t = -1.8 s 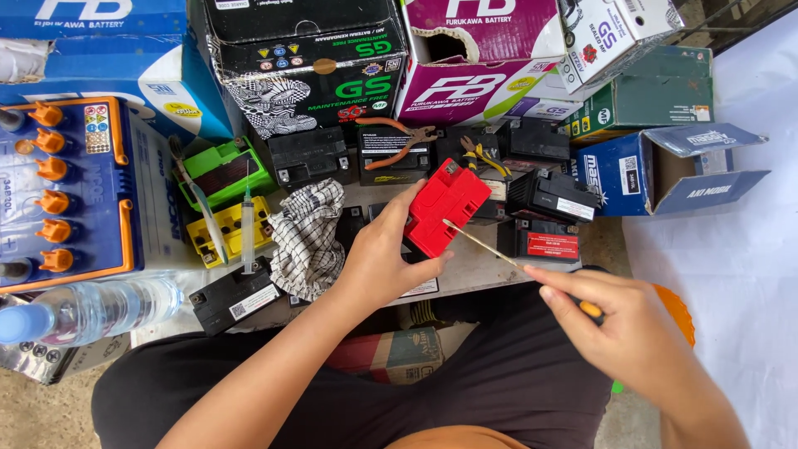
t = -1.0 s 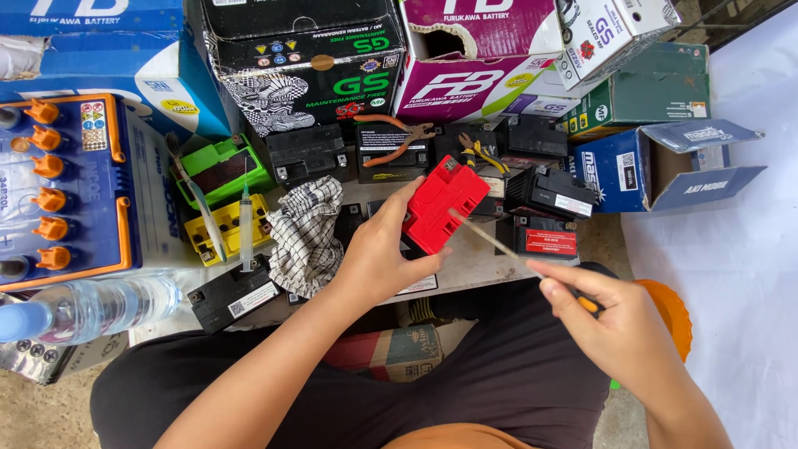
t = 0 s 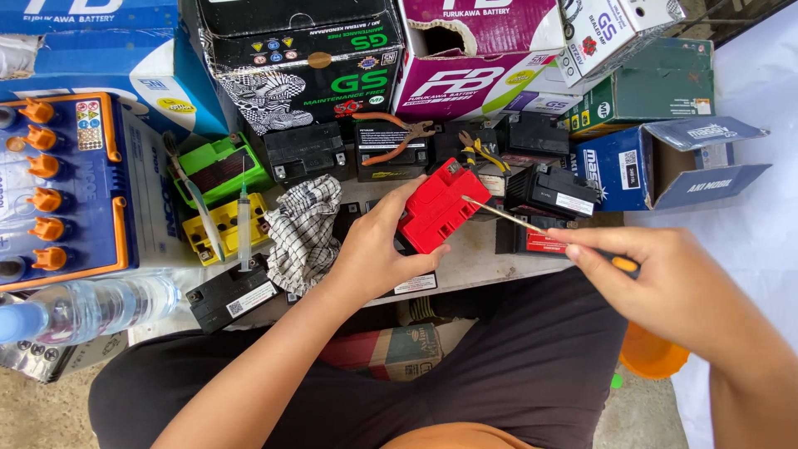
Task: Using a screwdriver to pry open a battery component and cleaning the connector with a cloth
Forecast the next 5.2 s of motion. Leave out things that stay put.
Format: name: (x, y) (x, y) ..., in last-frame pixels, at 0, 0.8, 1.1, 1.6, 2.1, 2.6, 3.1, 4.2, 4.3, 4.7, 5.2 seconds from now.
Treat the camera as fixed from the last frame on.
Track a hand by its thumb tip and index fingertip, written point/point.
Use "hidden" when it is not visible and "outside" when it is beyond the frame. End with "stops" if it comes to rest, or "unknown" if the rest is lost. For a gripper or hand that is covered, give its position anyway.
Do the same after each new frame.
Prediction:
screwdriver with black and orange handle: (547, 233) (551, 215) (542, 243) (523, 256) (504, 267) (494, 267) (523, 252) (507, 258) stops
right hand: (573, 253)/(546, 237) (580, 225)/(552, 218) (566, 260)/(544, 242) (540, 283)/(529, 261) (518, 296)/(507, 269) (502, 297)/(497, 271) (545, 280)/(531, 258) (523, 288)/(514, 263) stops

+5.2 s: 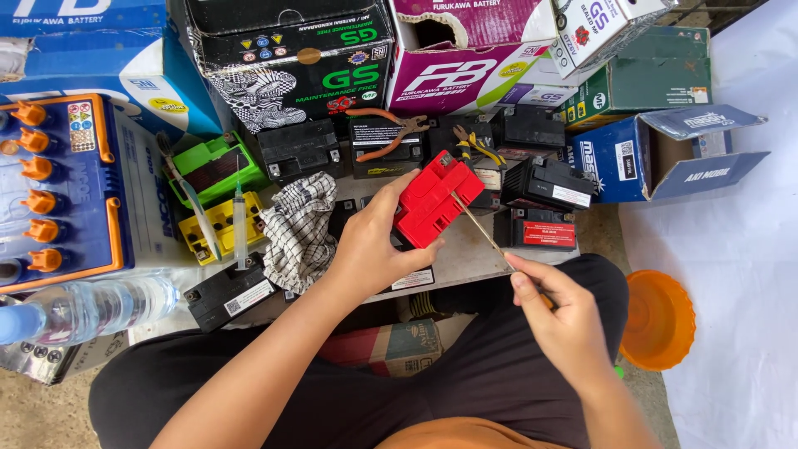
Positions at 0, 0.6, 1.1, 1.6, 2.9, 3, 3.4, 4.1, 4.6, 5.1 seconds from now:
screwdriver with black and orange handle: (501, 252) (499, 251) (497, 252) (498, 253) (497, 259) (496, 258) (493, 258) (490, 256) (494, 262) (484, 263)
right hand: (516, 283)/(509, 257) (513, 277)/(506, 256) (514, 279)/(504, 256) (514, 279)/(502, 257) (516, 288)/(508, 265) (512, 285)/(504, 264) (510, 284)/(502, 263) (507, 281)/(496, 260) (515, 290)/(503, 270) (500, 290)/(492, 268)

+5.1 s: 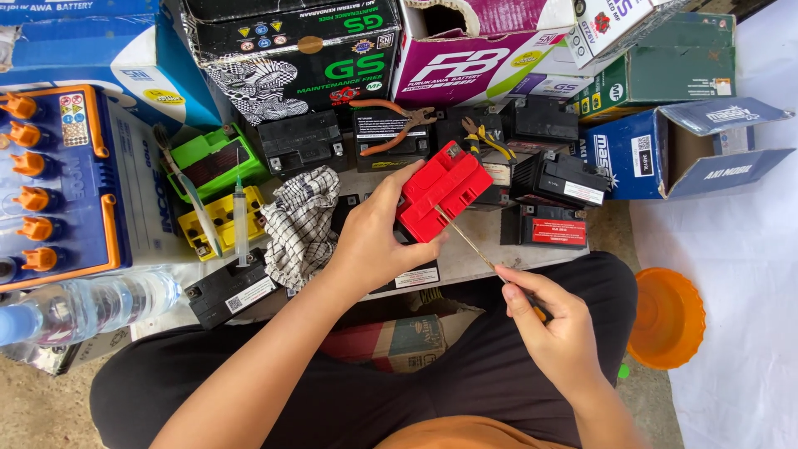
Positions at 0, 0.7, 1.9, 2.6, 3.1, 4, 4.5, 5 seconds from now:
screwdriver with black and orange handle: (490, 264) (494, 267) (487, 274) (471, 271) (511, 264) (519, 241) (509, 234) (508, 246)
left hand: (441, 240)/(420, 164) (442, 240)/(420, 164) (438, 242)/(420, 164) (442, 241)/(421, 162) (444, 240)/(432, 160) (445, 241)/(449, 178) (446, 239)/(446, 175) (431, 211)/(436, 175)
right hand: (507, 293)/(499, 270) (515, 299)/(505, 272) (508, 303)/(497, 280) (485, 293)/(472, 272) (532, 296)/(520, 273) (533, 257)/(520, 236) (520, 254)/(509, 233) (517, 275)/(514, 251)

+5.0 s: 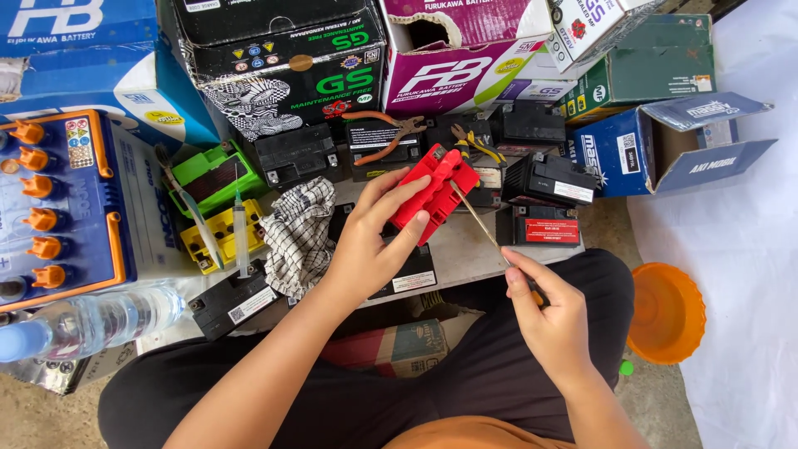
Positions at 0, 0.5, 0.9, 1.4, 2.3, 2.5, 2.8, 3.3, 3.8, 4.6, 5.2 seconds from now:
screwdriver with black and orange handle: (499, 247) (514, 190) (482, 150) (463, 156) (442, 169) stops
red battery cap strip: (428, 188) (410, 176) (403, 175) (374, 141) (259, 119) (260, 122) (273, 133) (296, 193) (309, 205) (287, 237) (302, 249)
black and white checkered cloth: (297, 236) (297, 236) (297, 236) (297, 236) (297, 236) (291, 242) (310, 234) (325, 222) (305, 240) (291, 233) (299, 198)
left hand: (422, 216)/(426, 182) (398, 192)/(405, 169) (388, 197)/(388, 165) (348, 180)/(339, 143) (273, 165)/(271, 133) (274, 167)/(264, 134) (285, 171)/(254, 110) (307, 246)/(287, 177) (311, 253)/(303, 214) (285, 246)/(281, 206) (297, 252)/(300, 214)
right hand: (510, 275)/(506, 252) (525, 229)/(518, 201) (484, 187)/(488, 158) (466, 202)/(468, 183) (298, 304)/(295, 262) (282, 288)/(276, 233) (323, 262)/(309, 222) (346, 241)/(319, 208) (310, 254)/(297, 216) (298, 242)/(282, 226) (315, 202)/(300, 183)

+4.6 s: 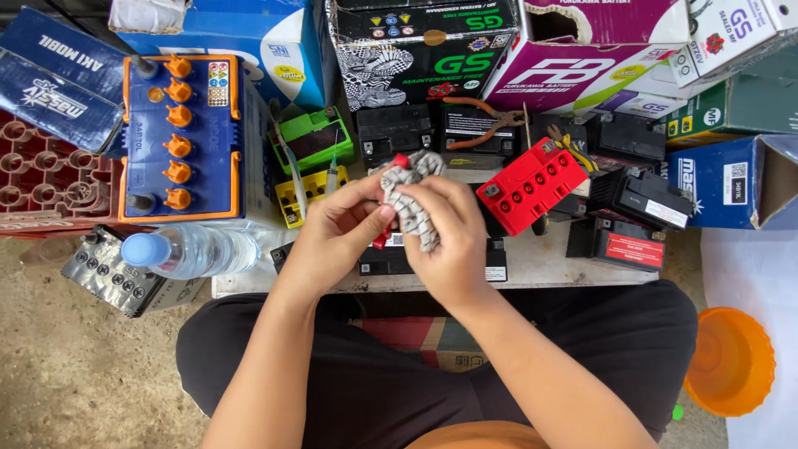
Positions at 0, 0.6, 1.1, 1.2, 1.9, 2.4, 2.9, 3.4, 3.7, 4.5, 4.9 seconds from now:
red battery cap strip: (389, 203) (402, 218) (392, 192) (392, 194) (379, 185) (385, 190) (382, 192) (380, 189) (387, 187) (379, 185) (386, 193)
black and white checkered cloth: (413, 196) (427, 165) (415, 183) (412, 184) (402, 204) (405, 191) (400, 183) (399, 183) (411, 174) (400, 201) (408, 199)
left hand: (389, 211)/(392, 172) (401, 218)/(410, 182) (397, 203)/(395, 170) (399, 203)/(395, 170) (383, 193)/(377, 163) (386, 194)/(385, 164) (386, 195)/(377, 165) (386, 196)/(374, 163) (392, 199)/(381, 165) (375, 182)/(372, 157) (386, 190)/(386, 162)
right hand: (408, 208)/(402, 188) (435, 171)/(432, 149) (410, 190)/(421, 155) (409, 196)/(410, 161) (403, 210)/(391, 184) (407, 200)/(398, 178) (397, 193)/(390, 170) (396, 191)/(388, 171) (411, 177)/(405, 158) (401, 208)/(389, 191) (405, 209)/(393, 194)

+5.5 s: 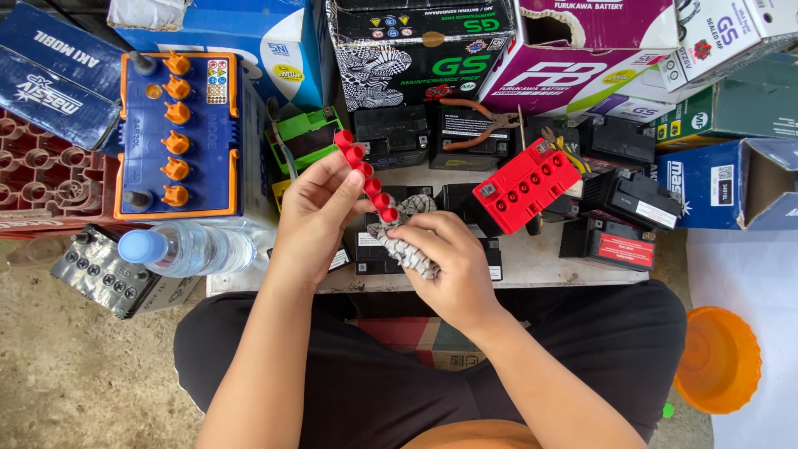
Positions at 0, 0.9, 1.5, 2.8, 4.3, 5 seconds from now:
red battery cap strip: (367, 176) (393, 198) (394, 209) (386, 212) stops
black and white checkered cloth: (407, 237) (424, 210) (422, 185) (419, 181) (421, 179) (418, 187)
left hand: (360, 176)/(361, 151) (394, 198)/(386, 151) (399, 211)/(397, 165) (388, 210)/(387, 167) (385, 194)/(385, 156) (385, 197)/(386, 162)
right hand: (404, 246)/(390, 235) (422, 215)/(413, 194) (419, 194)/(408, 180) (417, 191)/(408, 183) (406, 189)/(409, 178) (408, 195)/(403, 183)

